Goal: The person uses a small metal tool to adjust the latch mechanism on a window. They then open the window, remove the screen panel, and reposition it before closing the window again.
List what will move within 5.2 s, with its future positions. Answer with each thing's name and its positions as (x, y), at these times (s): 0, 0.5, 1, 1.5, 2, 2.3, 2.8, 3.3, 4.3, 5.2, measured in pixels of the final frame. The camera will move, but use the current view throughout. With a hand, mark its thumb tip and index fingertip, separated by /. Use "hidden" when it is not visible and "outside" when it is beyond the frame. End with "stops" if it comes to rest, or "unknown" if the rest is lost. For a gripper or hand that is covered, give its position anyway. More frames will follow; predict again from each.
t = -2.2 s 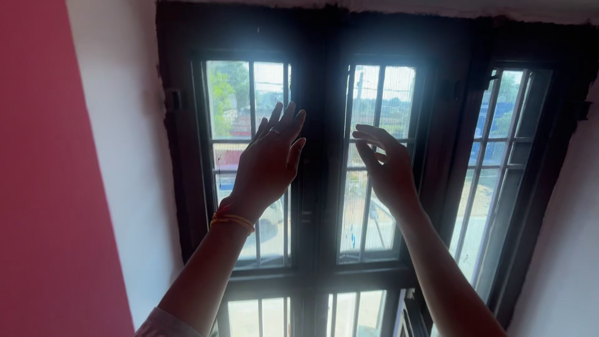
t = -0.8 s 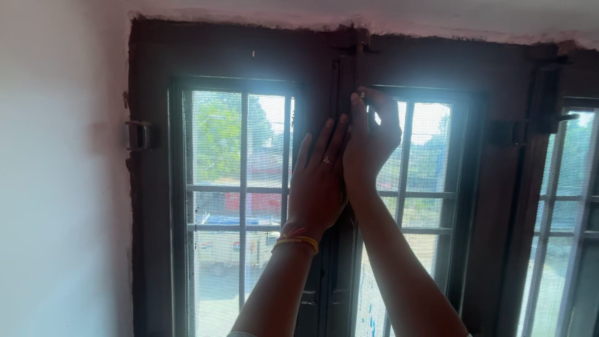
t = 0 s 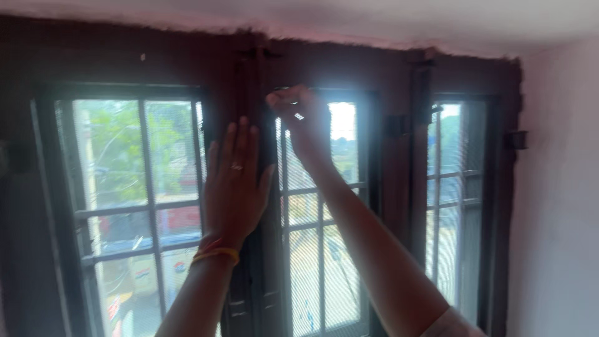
right hand: (270, 97)/(277, 99) (266, 100)/(273, 102) (261, 99)/(269, 101) (268, 96)/(279, 100) (273, 98)/(284, 110) (264, 113)/(275, 107) (267, 105)/(279, 110) (272, 96)/(278, 114) (267, 102)/(272, 110) (267, 102)/(276, 103)

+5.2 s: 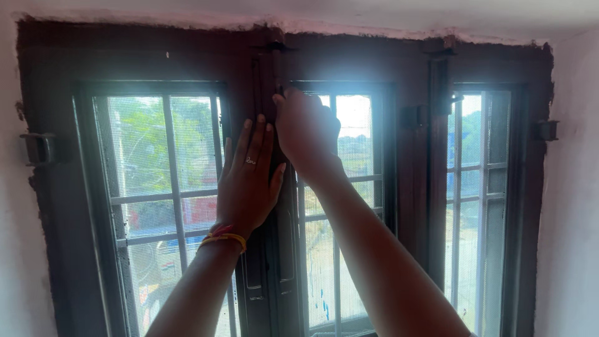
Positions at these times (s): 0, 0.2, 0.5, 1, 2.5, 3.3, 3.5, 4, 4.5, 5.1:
right hand: (280, 100)/(289, 101) (279, 106)/(285, 101) (275, 103)/(279, 107) (272, 107)/(277, 105) (282, 96)/(289, 104) (286, 99)/(295, 107) (289, 93)/(294, 112) (289, 96)/(295, 110) stops

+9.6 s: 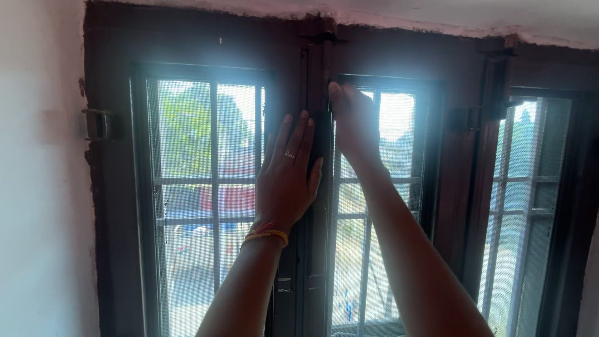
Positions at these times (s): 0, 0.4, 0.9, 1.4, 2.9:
right hand: (333, 84)/(333, 106) (333, 86)/(337, 100) (328, 86)/(336, 90) (327, 80)/(334, 89) (334, 83)/(334, 98)

